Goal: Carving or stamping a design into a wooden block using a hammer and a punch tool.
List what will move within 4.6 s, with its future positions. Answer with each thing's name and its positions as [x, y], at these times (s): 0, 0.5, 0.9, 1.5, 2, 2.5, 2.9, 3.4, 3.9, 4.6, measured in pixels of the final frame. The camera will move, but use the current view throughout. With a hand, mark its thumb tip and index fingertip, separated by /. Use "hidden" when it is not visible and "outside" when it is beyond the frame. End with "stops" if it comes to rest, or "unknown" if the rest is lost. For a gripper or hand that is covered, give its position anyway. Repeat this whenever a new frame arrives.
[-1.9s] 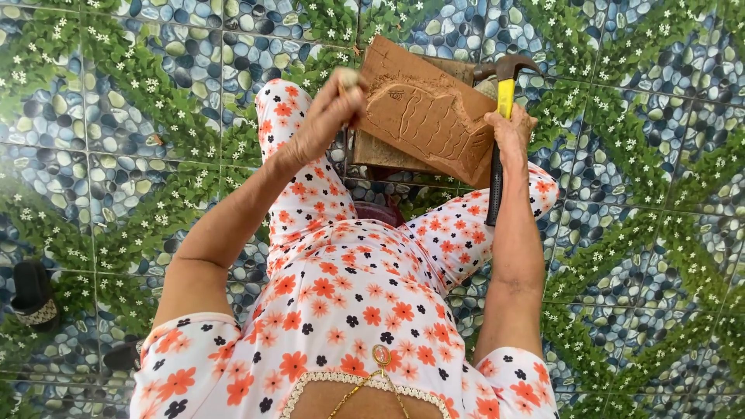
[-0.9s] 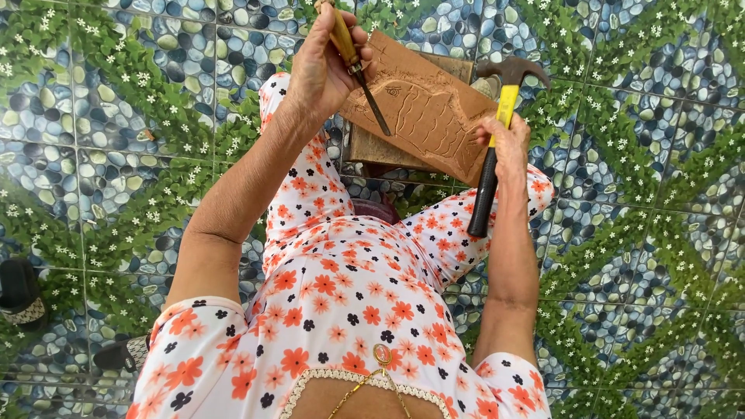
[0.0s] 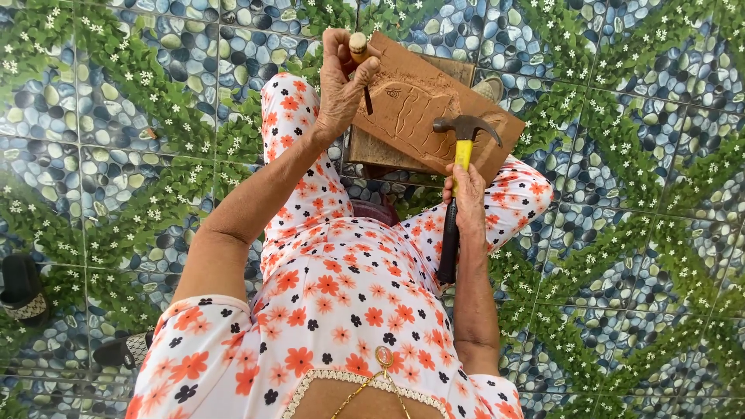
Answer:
claw hammer with yellow and black handle: [460, 171] [460, 171] [461, 171] [462, 172] [462, 170] [449, 127] [455, 127] [463, 105] [465, 108] [438, 118]
chisel with wooden handle: [362, 68] [366, 71] [371, 80] [373, 82] [374, 90] [374, 87] [375, 87] [375, 89] stops
left hand: [374, 58]/[358, 46] [385, 75]/[364, 60] [388, 85]/[374, 71] [387, 90]/[374, 72] [389, 99]/[387, 85] [390, 98]/[382, 88] [389, 95]/[382, 89] [389, 97]/[381, 91] [392, 96]/[384, 91] [392, 97]/[397, 77]
right hand: [456, 165]/[448, 168] [455, 167]/[448, 169] [456, 167]/[449, 169] [456, 166]/[450, 170] [455, 165]/[449, 167] [439, 135]/[462, 104] [441, 133]/[468, 101] [450, 118]/[469, 84] [452, 118]/[471, 83] [425, 127]/[447, 124]

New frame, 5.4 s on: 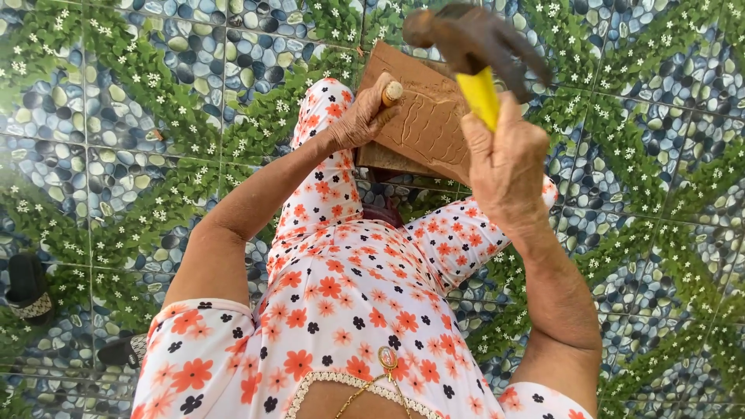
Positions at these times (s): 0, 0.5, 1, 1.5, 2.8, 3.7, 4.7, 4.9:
claw hammer with yellow and black handle: [483, 107] [488, 118] [491, 117] [463, 132] [446, 131] [460, 128] [474, 132] [472, 131]
left hand: [401, 106]/[395, 100] [405, 111]/[398, 104] [405, 109]/[397, 102] [411, 109]/[391, 112] [415, 104]/[410, 101] [418, 104]/[405, 106] [411, 94]/[385, 99] [411, 94]/[386, 101]
right hand: [471, 115]/[481, 109] [475, 125]/[487, 95] [476, 127]/[481, 112] [454, 142]/[463, 147] [434, 139]/[451, 132] [455, 137]/[455, 143] [464, 141]/[472, 145] [462, 141]/[470, 148]

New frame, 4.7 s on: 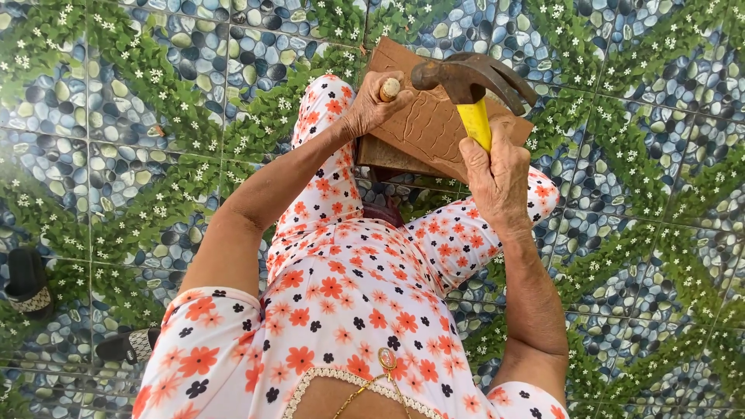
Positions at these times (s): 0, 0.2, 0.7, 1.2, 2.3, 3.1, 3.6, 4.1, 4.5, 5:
claw hammer with yellow and black handle: [477, 130] [475, 130] [473, 129] [473, 130] [445, 112] [455, 101] [458, 96] [481, 82] [487, 79] [490, 96]
right hand: [466, 139]/[475, 144] [465, 140]/[472, 146] [464, 139]/[472, 148] [462, 139]/[470, 148] [441, 117]/[450, 126] [444, 112]/[458, 110] [448, 110]/[463, 116] [470, 94]/[481, 98] [477, 91]/[488, 98] [476, 102]/[489, 118]

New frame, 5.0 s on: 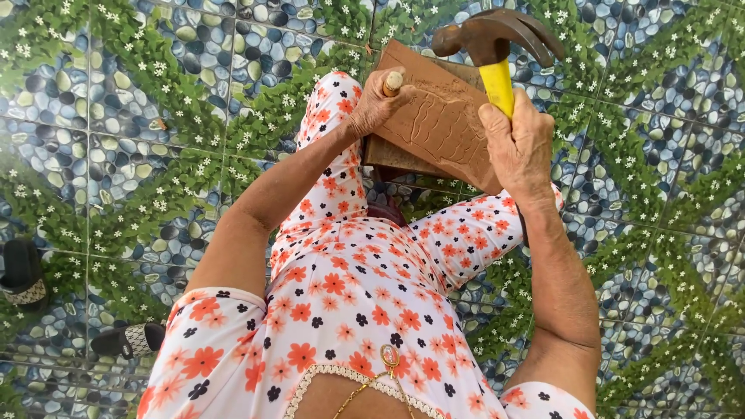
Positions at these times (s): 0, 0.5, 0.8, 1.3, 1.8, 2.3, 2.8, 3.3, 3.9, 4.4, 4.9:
claw hammer with yellow and black handle: [499, 98] [504, 119] [494, 118] [476, 121] [492, 109] [487, 111] [478, 112] [485, 117] [521, 118] [502, 131] [523, 131]
chisel with wooden handle: [391, 85] [412, 89] [412, 96] [411, 98] [412, 96] [411, 98] [411, 97] [419, 100] [439, 104] [438, 102] [444, 107]
left hand: [417, 88]/[390, 92] [436, 94]/[413, 98] [429, 102]/[418, 104] [436, 101]/[429, 102] [435, 101]/[415, 105] [430, 107]/[417, 109] [435, 109]/[424, 110] [440, 112]/[432, 109] [446, 116]/[440, 107] [447, 113]/[441, 108] [448, 118]/[444, 113]
right hand: [486, 103]/[497, 120] [491, 125]/[505, 145] [490, 120]/[495, 133] [465, 130]/[484, 134] [480, 116]/[495, 120] [483, 117]/[488, 128] [468, 121]/[483, 130] [480, 123]/[489, 134] [515, 122]/[517, 130] [497, 130]/[504, 141] [512, 133]/[511, 141]

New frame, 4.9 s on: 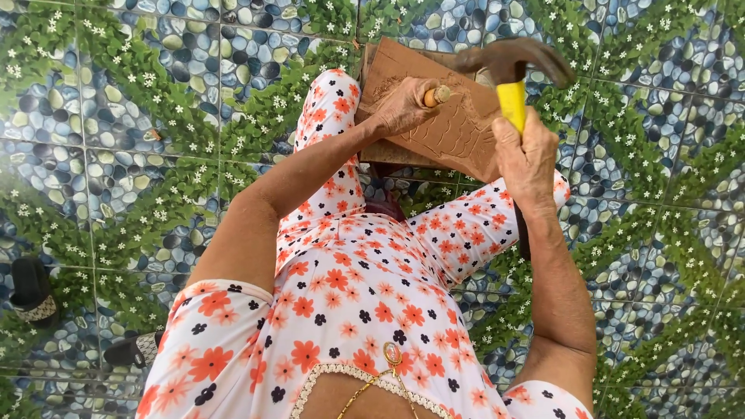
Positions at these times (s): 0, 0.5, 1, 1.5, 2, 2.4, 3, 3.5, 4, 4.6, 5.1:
claw hammer with yellow and black handle: [513, 116] [475, 121] [473, 121] [461, 135] [437, 139] [481, 132] [468, 168] [478, 191] [469, 192] [459, 187] [458, 187]
chisel with wooden handle: [434, 97] [408, 89] [396, 101] [382, 102] [373, 110] [353, 91] [375, 72] [349, 125] [345, 120] [368, 69] [374, 73]
left hand: [438, 108]/[435, 103] [429, 95]/[431, 84] [420, 104]/[407, 104] [406, 100]/[392, 104] [397, 96]/[392, 108] [381, 80]/[367, 91] [385, 83]/[384, 68] [376, 142]/[386, 109] [360, 141]/[357, 111] [384, 62]/[384, 58] [398, 75]/[394, 75]
right hand: [502, 118]/[502, 127] [468, 129]/[478, 129] [464, 119]/[476, 129] [446, 133]/[460, 138] [421, 140]/[438, 141] [468, 140]/[479, 140] [459, 164]/[453, 171] [470, 185]/[468, 195] [461, 188]/[460, 199] [450, 181]/[452, 189] [448, 181]/[451, 189]

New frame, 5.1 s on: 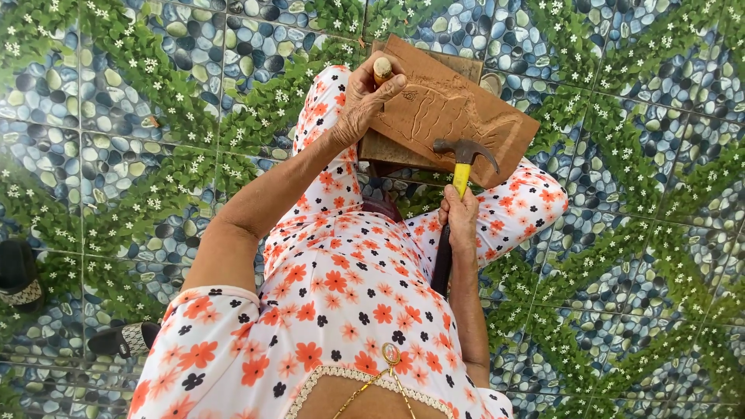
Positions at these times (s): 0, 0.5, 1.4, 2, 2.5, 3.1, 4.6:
claw hammer with yellow and black handle: [458, 192] [458, 193] [458, 193] [459, 194] [458, 194] [463, 179] [468, 128]
chisel with wooden handle: [382, 73] [383, 77] [385, 84] [389, 87] [391, 89] [405, 91] [414, 98]
left hand: [405, 77]/[401, 77] [406, 80]/[401, 79] [408, 86]/[398, 89] [412, 90]/[400, 96] [412, 93]/[401, 97] [426, 102]/[409, 99] [431, 108]/[436, 82]
right hand: [448, 185]/[450, 193] [449, 186]/[451, 194] [449, 185]/[450, 193] [449, 186]/[450, 194] [449, 186]/[451, 193] [454, 175]/[453, 179] [455, 132]/[477, 121]

